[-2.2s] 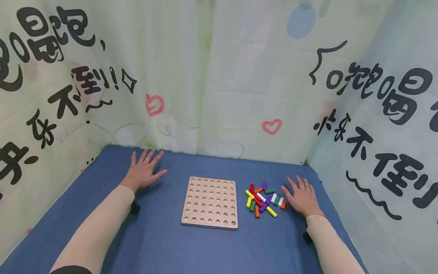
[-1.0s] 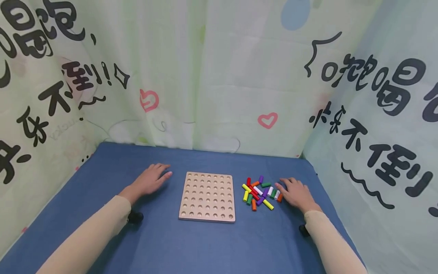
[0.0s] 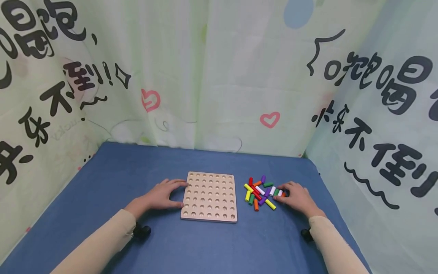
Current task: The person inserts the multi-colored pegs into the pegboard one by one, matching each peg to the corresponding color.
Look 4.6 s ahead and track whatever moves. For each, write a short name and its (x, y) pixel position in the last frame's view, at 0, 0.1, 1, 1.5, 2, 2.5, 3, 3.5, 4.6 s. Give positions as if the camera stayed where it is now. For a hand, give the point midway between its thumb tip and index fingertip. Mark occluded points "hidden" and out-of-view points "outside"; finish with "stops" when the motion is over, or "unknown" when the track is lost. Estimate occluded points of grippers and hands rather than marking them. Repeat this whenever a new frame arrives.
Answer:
white peg: (280, 193) (280, 193) (282, 187) (280, 183) (275, 181) (270, 178) (260, 177) (252, 175) (235, 172)
right hand: (280, 192) (280, 192) (284, 186) (285, 178) (282, 176) (276, 174) (267, 173) (260, 172) (244, 170)

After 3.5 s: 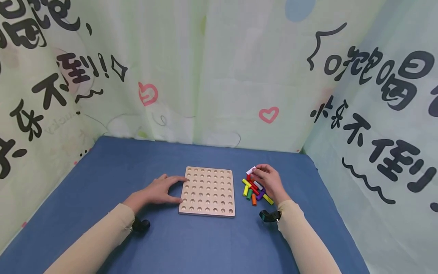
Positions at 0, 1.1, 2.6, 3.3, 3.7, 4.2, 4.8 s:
white peg: (250, 170) (233, 168) stops
right hand: (259, 168) (242, 166) (235, 169) (242, 169) (252, 173) (261, 179) (260, 181)

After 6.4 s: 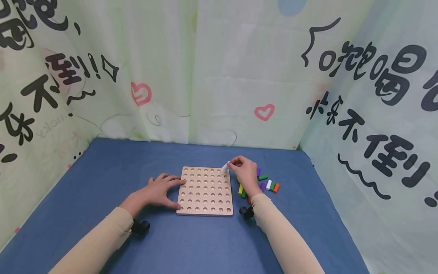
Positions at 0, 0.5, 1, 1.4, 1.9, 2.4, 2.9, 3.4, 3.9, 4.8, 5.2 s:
right hand: (234, 163) (231, 164) (228, 165) (227, 165) (226, 166) (229, 166) (235, 168) (250, 172) (263, 177) (273, 183) (275, 179)

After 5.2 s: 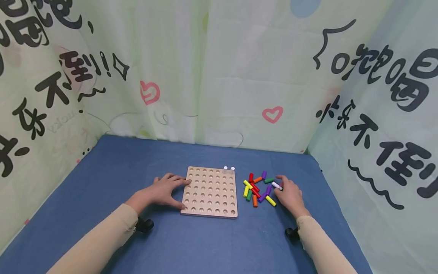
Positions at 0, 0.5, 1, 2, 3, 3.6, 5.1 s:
white peg: (276, 186) (275, 181) (275, 181) (266, 176) (252, 171) (240, 168) (223, 167)
right hand: (281, 183) (278, 179) (278, 180) (270, 177) (258, 170) (248, 166) (232, 163)

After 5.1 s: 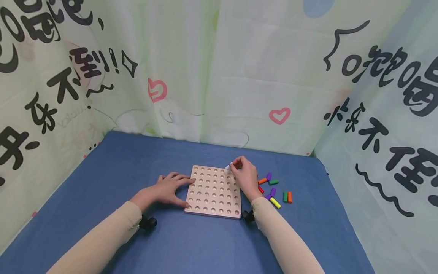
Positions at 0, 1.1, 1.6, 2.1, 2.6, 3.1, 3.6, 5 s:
red peg: hidden hidden hidden hidden hidden hidden (255, 175) (246, 171)
right hand: (237, 164) (231, 168) (229, 167) (233, 166) (243, 165) (254, 170) (259, 176) (251, 170)

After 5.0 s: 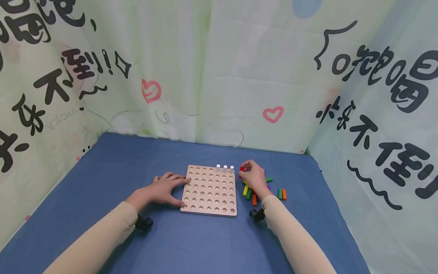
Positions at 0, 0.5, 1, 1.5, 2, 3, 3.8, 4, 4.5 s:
red peg: (242, 170) (235, 172) (233, 174) stops
red peg: hidden hidden hidden hidden hidden (254, 188) (255, 184) (254, 183) (258, 176)
right hand: (246, 169) (241, 170) (240, 171) (239, 172) (238, 171) (251, 174) (258, 182) stops

